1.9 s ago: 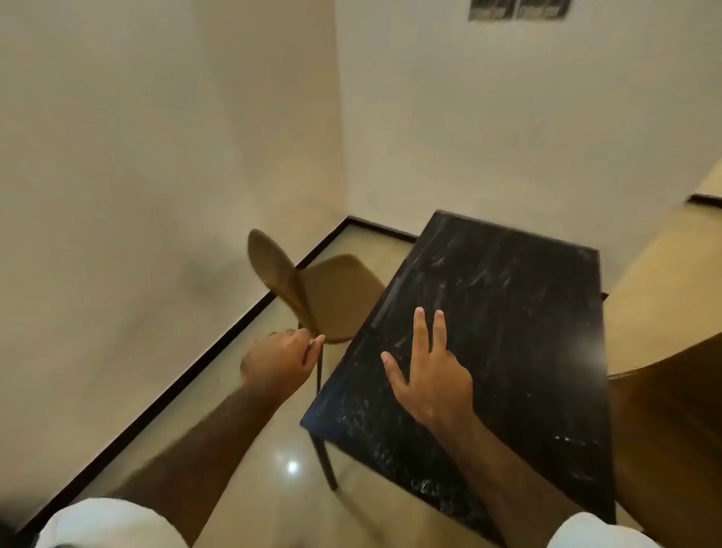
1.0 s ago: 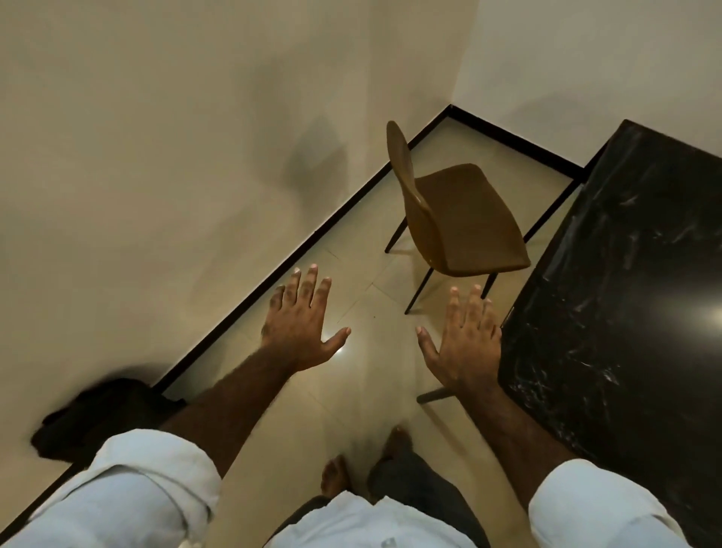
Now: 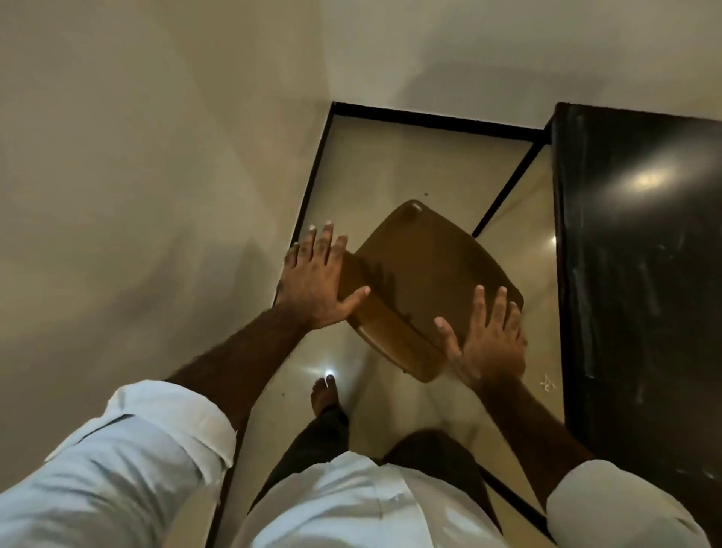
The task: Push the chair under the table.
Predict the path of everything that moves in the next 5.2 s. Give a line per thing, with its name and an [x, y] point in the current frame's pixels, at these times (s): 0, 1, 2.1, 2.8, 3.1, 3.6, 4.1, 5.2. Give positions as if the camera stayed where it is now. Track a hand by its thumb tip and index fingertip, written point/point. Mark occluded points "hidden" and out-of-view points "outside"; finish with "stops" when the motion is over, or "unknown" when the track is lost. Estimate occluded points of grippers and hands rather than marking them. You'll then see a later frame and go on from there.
brown chair: [412, 294] [403, 307] [460, 286] [466, 288] [467, 288] [464, 292] [466, 288] [527, 336]
left hand: [368, 285]/[340, 231] [370, 261]/[350, 268] [487, 214]/[477, 208] [513, 221]/[501, 216] [511, 220]/[499, 216] [507, 223]/[495, 219] [513, 234]/[513, 221] [448, 517]/outside
right hand: [439, 317]/[484, 287] [424, 328]/[427, 361] [485, 308]/[467, 324] [509, 310]/[489, 331] [509, 308]/[489, 331] [506, 313]/[487, 338] [519, 315]/[512, 341] outside

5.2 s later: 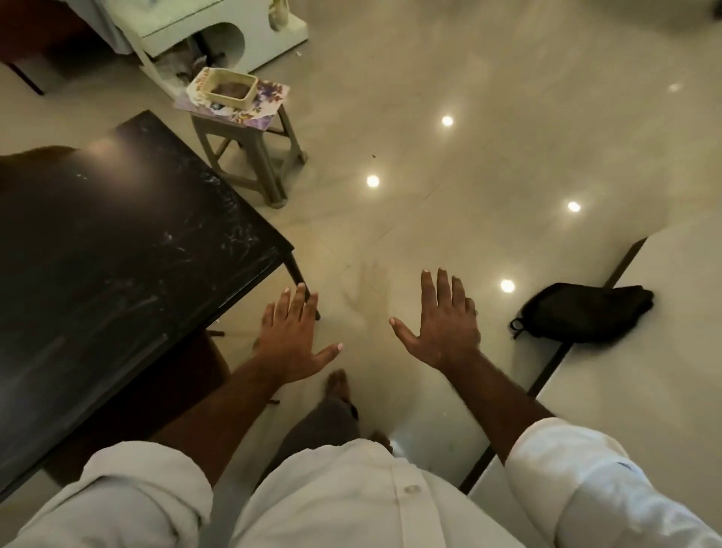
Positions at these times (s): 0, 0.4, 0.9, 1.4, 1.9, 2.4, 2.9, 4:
left hand: [341, 342]/[311, 289] [351, 246]/[322, 212] [313, 144]/[276, 121] [306, 54]/[270, 57] [279, 5]/[245, 11] outside outside [17, 15]/[14, 45]
right hand: [392, 321]/[431, 282] [383, 231]/[410, 197] [340, 129]/[352, 97] [330, 42]/[334, 23] outside outside outside outside

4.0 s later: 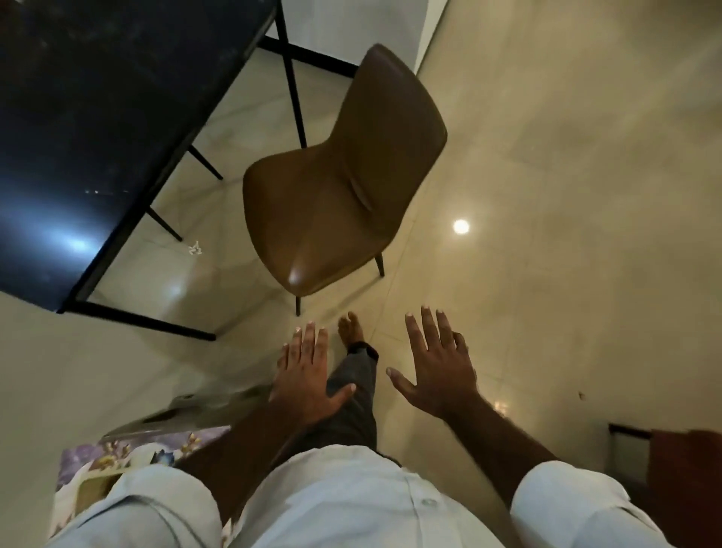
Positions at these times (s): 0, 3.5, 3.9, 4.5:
brown chair: [341, 190] [266, 174] [272, 183] [273, 190]
left hand: [355, 381]/[320, 326] [208, 178]/[210, 186] [213, 186]/[213, 200] [212, 188]/[212, 207]

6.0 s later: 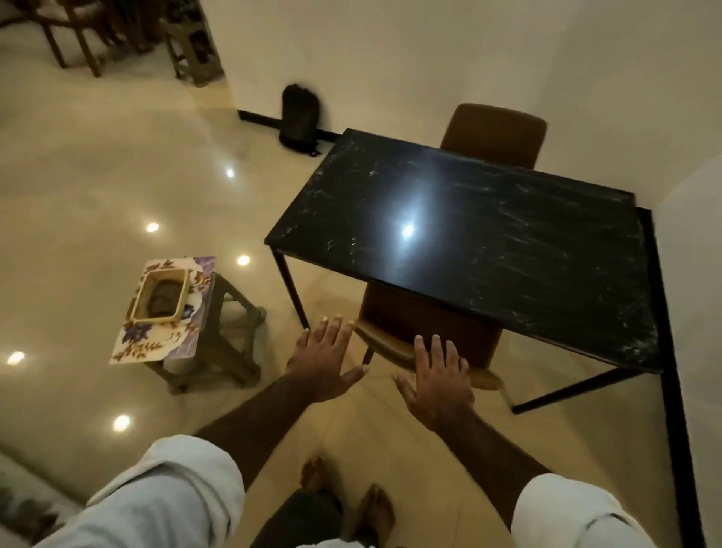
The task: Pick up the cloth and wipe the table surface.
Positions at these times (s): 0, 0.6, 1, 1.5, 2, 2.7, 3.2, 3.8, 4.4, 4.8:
left hand: [366, 365]/[348, 319] [143, 432]/[89, 410] outside outside outside [45, 168]/[57, 152] [162, 104]/[182, 85] [250, 104]/[279, 84] [288, 149]/[323, 149] [238, 188]/[251, 210]
right hand: [393, 371]/[421, 335] [184, 404]/[200, 346] [67, 397]/[92, 342] [13, 328]/[44, 294] outside/[35, 246] [86, 175]/[121, 165] [174, 111]/[199, 105] [246, 109]/[259, 113] [278, 156]/[277, 172] [223, 192]/[193, 214]

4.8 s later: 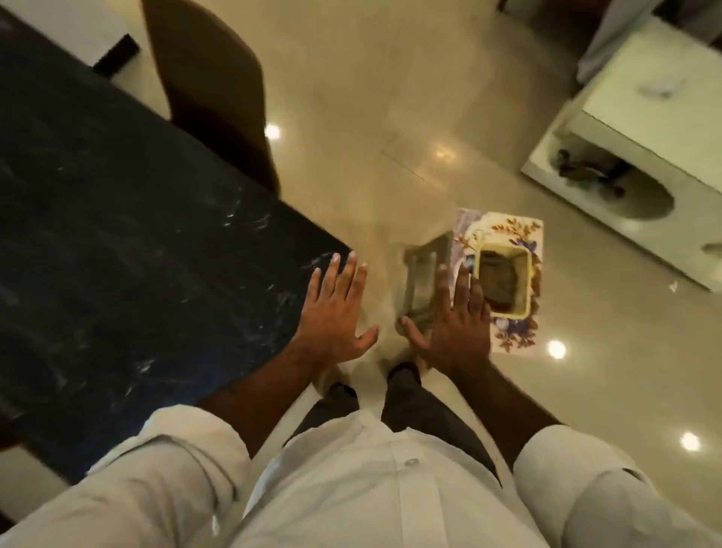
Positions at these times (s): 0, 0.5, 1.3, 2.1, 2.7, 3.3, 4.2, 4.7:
brown cloth: [498, 280] [498, 280] [501, 283] [338, 275] [270, 278] [286, 241] [246, 282] [240, 255]
left hand: [380, 328]/[359, 263] [488, 300]/[498, 261] [485, 277]/[494, 263] [330, 301]/[317, 274] [226, 345]/[184, 330] [226, 339]/[182, 327] [202, 358]/[155, 347] [196, 362]/[152, 349]
right hand: [404, 317]/[447, 268] [513, 302]/[543, 285] [511, 297]/[515, 285] [357, 296]/[347, 271] [280, 292]/[273, 262] [282, 253]/[278, 218] [244, 299]/[233, 265] [230, 272]/[229, 236]

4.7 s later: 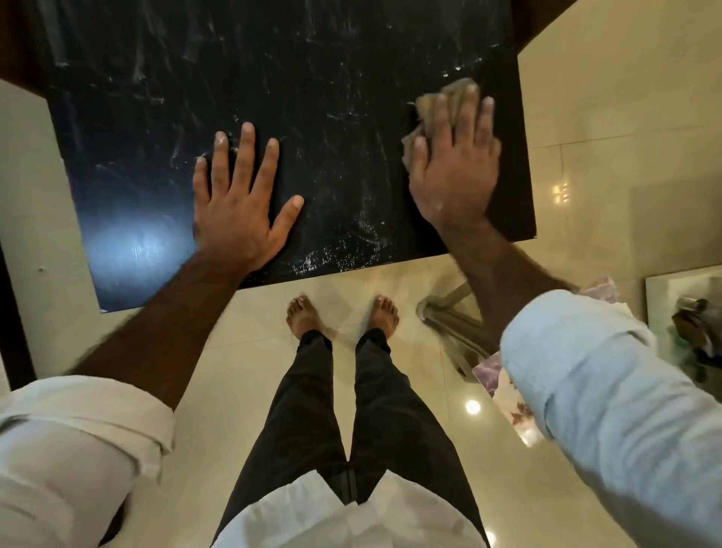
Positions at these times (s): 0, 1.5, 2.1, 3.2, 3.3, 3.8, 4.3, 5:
brown cloth: [440, 127] [279, 235] [259, 182] [184, 229] [144, 207] [176, 232] [188, 170] [204, 166]
left hand: [297, 196]/[264, 137] [226, 204]/[205, 152] [211, 202]/[198, 154] [246, 248]/[215, 192] [208, 224]/[170, 171] [235, 256]/[198, 199] [257, 196]/[229, 130] [252, 174]/[193, 128]
right hand: [415, 135]/[449, 92] [266, 258]/[282, 210] [243, 201]/[263, 152] [377, 164]/[405, 127] [377, 163]/[406, 127] [376, 163]/[404, 128] [376, 164]/[404, 128] [387, 160]/[406, 129]

